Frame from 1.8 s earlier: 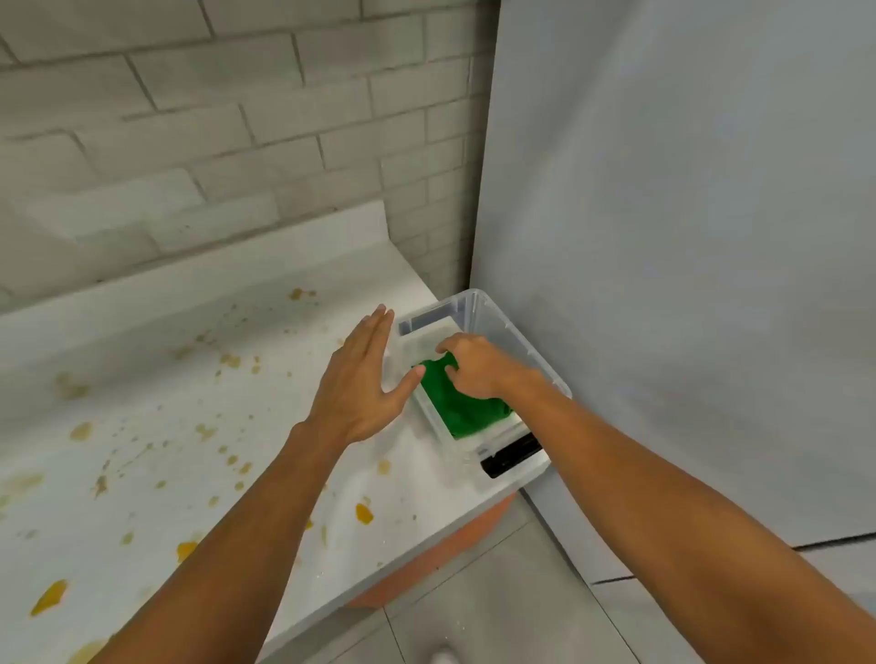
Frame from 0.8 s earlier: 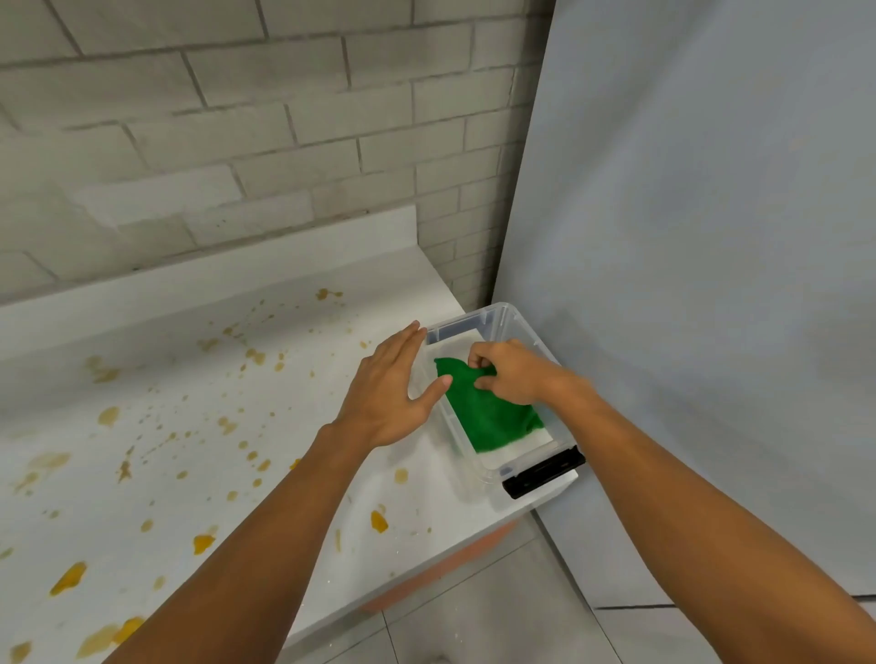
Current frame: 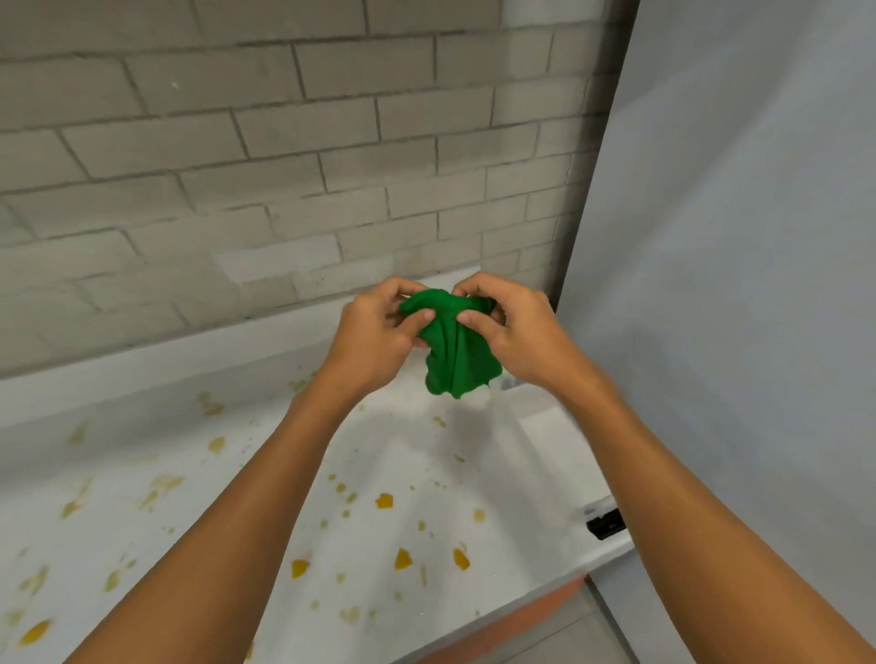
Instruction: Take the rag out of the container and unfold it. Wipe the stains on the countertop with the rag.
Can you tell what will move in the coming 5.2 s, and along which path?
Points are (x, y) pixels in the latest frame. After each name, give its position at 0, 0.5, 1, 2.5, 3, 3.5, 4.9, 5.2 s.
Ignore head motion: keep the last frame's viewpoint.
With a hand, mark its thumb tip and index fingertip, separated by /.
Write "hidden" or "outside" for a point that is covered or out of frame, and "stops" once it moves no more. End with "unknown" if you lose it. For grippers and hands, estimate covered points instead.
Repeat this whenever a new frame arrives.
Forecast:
green rag: (454, 342) (404, 391) (433, 409) (446, 404) (443, 398) (443, 398) (441, 407) (440, 405)
left hand: (427, 317)/(427, 303) (380, 372)/(380, 365) (415, 406)/(416, 401) (422, 421)/(417, 389) (342, 414)/(336, 396) stops
right hand: (461, 314)/(455, 306) (413, 367)/(406, 358) (446, 386)/(439, 378) (436, 409)/(443, 387) (410, 402)/(423, 376) (422, 401)/(428, 375) (409, 414)/(418, 385) (403, 410)/(414, 379)

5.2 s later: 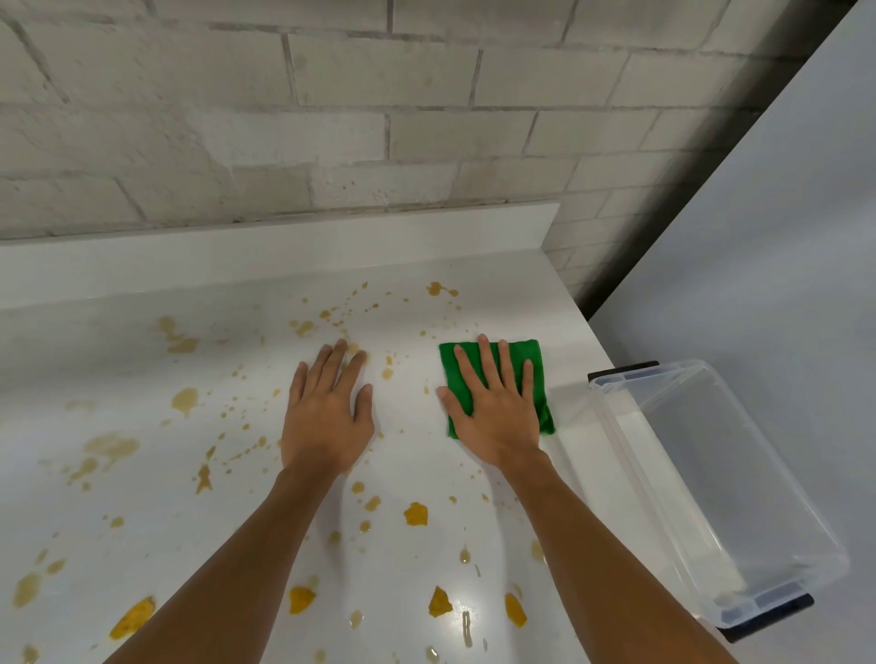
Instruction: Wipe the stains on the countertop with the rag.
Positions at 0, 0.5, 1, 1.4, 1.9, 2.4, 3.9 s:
green rag: (494, 387) (472, 391) (470, 397) (463, 397) (462, 395) (469, 390) (460, 396)
right hand: (446, 387)/(462, 344) (439, 396)/(436, 358) (438, 401)/(431, 365) (432, 400)/(425, 363) (427, 404)/(421, 366) (431, 393)/(431, 354) (419, 401)/(414, 366)

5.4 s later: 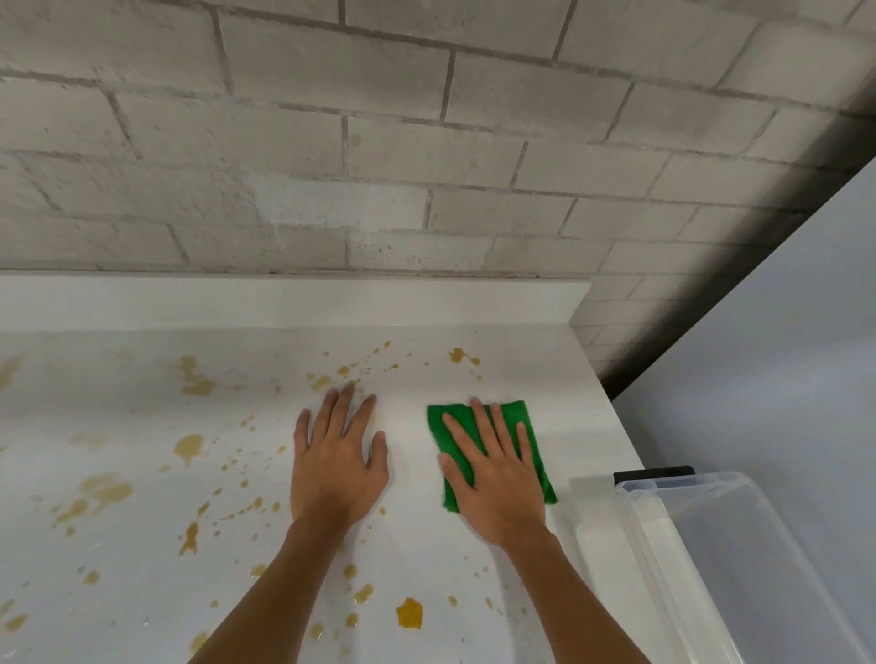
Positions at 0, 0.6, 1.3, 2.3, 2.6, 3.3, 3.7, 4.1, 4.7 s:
green rag: (489, 453) (472, 427) (465, 450) (466, 413) (495, 405) (458, 409) (491, 403) (494, 428) (470, 423)
left hand: (376, 434)/(366, 397) (368, 436)/(365, 397) (368, 434)/(365, 400) (369, 407)/(359, 370) stops
right hand: (450, 453)/(454, 412) (430, 421)/(439, 388) (428, 453)/(431, 410) (433, 413)/(437, 377) (460, 395)/(473, 362) (424, 411)/(427, 376) (455, 393)/(467, 361) (461, 423)/(466, 386) (439, 426)/(444, 386)

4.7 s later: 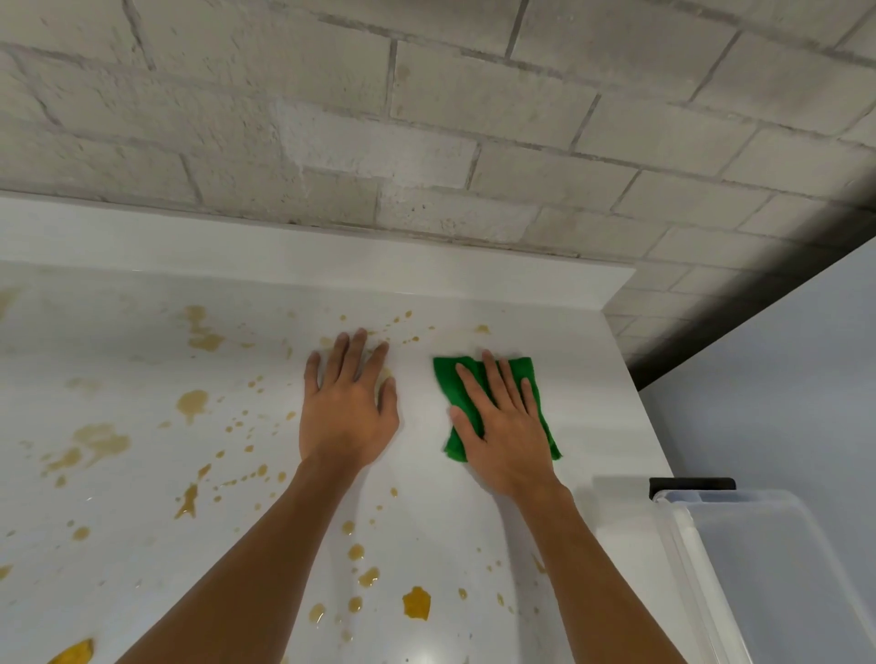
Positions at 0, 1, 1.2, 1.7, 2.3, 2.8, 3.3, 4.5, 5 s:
green rag: (493, 408) (491, 355) (490, 378) (492, 362) (509, 376) (495, 389) (496, 379) (445, 345) (445, 345)
left hand: (385, 381)/(376, 344) (385, 381)/(377, 344) (385, 381)/(377, 343) (385, 381)/(376, 343) (384, 381)/(377, 343) (380, 378)/(376, 344) (325, 376)/(328, 349) (332, 378)/(329, 344) (333, 379)/(328, 345)
right hand: (459, 408)/(467, 365) (461, 346)/(470, 314) (465, 375)/(465, 340) (465, 358)/(465, 325) (483, 369)/(489, 336) (462, 384)/(474, 347) (467, 362)/(464, 330) (409, 328)/(418, 296) (405, 330)/(412, 299)

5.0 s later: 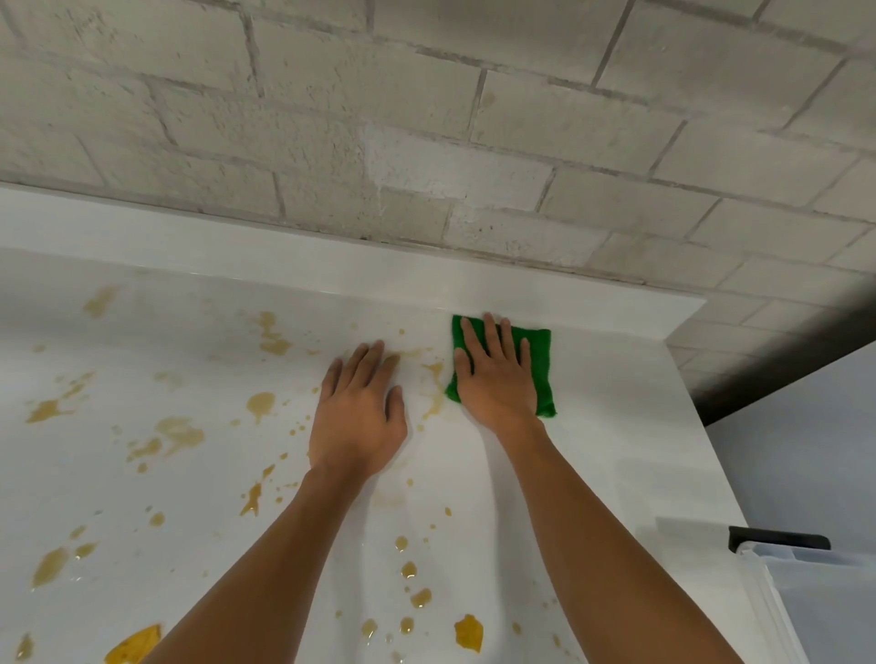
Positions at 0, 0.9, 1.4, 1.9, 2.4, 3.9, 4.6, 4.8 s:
green rag: (501, 366) (514, 375) (514, 378) (504, 385) (486, 381) (477, 361) (491, 428) (530, 433)
left hand: (392, 391)/(387, 357) (392, 389)/(389, 356) (391, 390)/(388, 356) (391, 389)/(388, 356) (390, 389)/(387, 357) (389, 389)/(387, 357) (391, 391)/(387, 357) (386, 413)/(384, 375)
right hand: (462, 347)/(470, 317) (475, 354)/(484, 322) (475, 357)/(484, 325) (462, 365)/(472, 332) (446, 358)/(461, 325) (437, 344)/(446, 313) (450, 421)/(448, 382) (488, 414)/(496, 381)

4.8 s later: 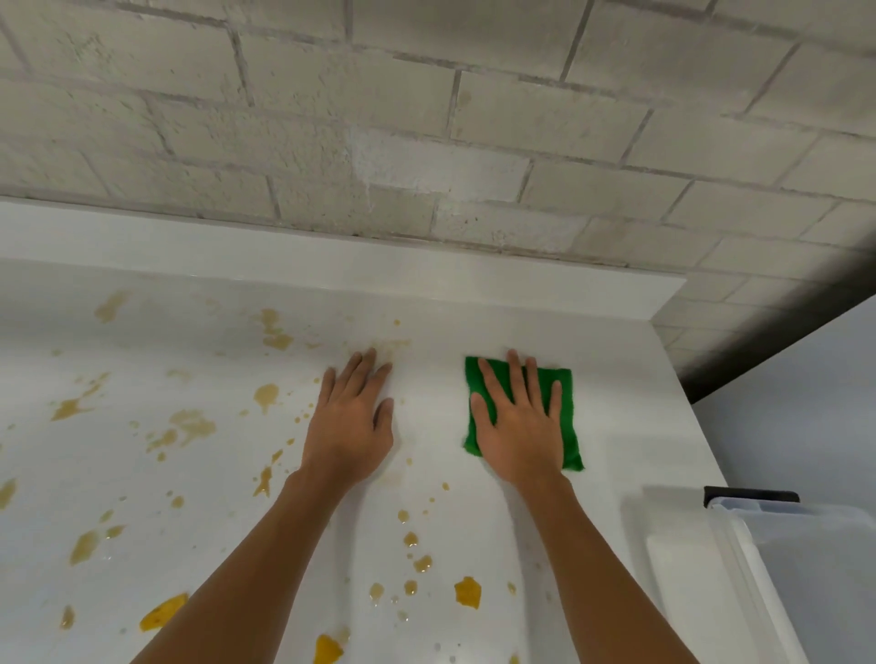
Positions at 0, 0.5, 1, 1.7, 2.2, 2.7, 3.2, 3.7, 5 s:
green rag: (521, 412) (517, 445) (506, 463) (484, 433) (487, 443) (479, 457) (463, 466) (466, 456) (563, 494)
left hand: (385, 398)/(382, 364) (373, 423)/(367, 380) stops
right hand: (481, 395)/(488, 365) (483, 432)/(481, 389) (464, 456)/(468, 409) (442, 411)/(455, 372) (446, 426)/(454, 383) (436, 439)/(446, 394) (422, 449)/(433, 401) (424, 441)/(434, 395) (524, 473)/(529, 426)

